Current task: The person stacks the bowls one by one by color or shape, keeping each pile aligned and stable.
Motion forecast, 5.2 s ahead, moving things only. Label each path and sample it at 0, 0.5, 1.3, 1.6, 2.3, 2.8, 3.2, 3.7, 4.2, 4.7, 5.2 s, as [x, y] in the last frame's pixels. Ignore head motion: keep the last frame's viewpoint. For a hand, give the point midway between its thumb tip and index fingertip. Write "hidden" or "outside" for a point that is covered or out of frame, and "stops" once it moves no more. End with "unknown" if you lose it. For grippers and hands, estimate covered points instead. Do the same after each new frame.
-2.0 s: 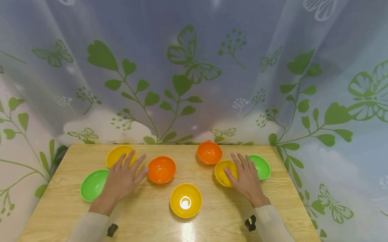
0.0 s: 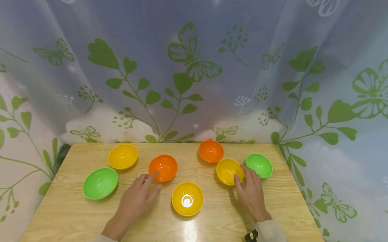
yellow plastic bowl: [230, 172] [230, 172] [230, 172] [230, 172] [230, 172] [229, 173] [226, 174] [220, 177] [213, 182] [211, 184] [207, 186]
left hand: [162, 177] [168, 183] [176, 185] stops
right hand: [236, 168] [238, 168] [238, 167] [239, 167] [239, 167] [239, 168] [236, 168] [230, 169] [222, 173] [220, 174] [216, 175]

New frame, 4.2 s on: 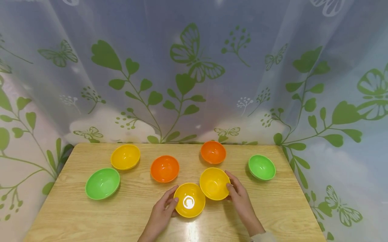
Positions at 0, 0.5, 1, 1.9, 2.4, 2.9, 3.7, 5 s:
yellow plastic bowl: [215, 184] [213, 185] [209, 188] [201, 193] [196, 197] [193, 198] stops
right hand: [224, 174] [222, 175] [218, 176] [210, 179] [205, 182] [203, 184] [201, 186] [201, 187]

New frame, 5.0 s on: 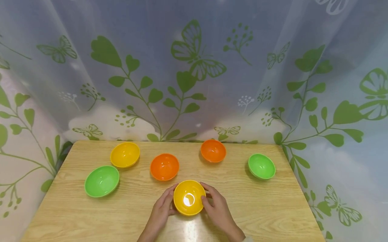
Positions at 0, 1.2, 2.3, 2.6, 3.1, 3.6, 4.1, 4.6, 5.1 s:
left hand: [177, 183] [179, 184] [160, 175] [152, 171] [137, 159] [125, 149] [114, 142] stops

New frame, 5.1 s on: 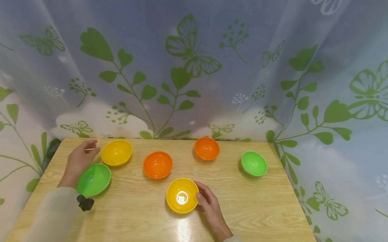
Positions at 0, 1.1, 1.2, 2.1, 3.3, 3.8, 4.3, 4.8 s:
yellow plastic bowl: [116, 153] [117, 153] [117, 153] [117, 151] [131, 156] [143, 166] [157, 177] [167, 187]
left hand: [103, 142] [109, 146] [110, 146] [109, 145] [125, 147] [137, 155] [150, 164] [162, 170]

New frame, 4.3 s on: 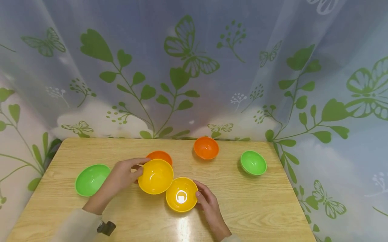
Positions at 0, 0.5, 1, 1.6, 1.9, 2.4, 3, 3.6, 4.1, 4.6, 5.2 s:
yellow plastic bowl: [156, 176] [167, 186] [176, 192] [181, 194] stops
left hand: [150, 163] [161, 169] [170, 174] [173, 177] stops

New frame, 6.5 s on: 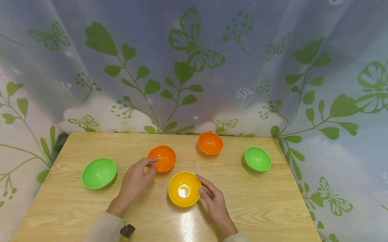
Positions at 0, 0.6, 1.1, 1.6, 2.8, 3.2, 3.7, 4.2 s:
orange plastic bowl: [162, 159] [162, 159] [162, 159] [161, 159] [161, 161] [165, 161] [171, 164] [176, 173]
left hand: [159, 162] [149, 154] [152, 153] [153, 155] [152, 155] [155, 153] [161, 154] [167, 161]

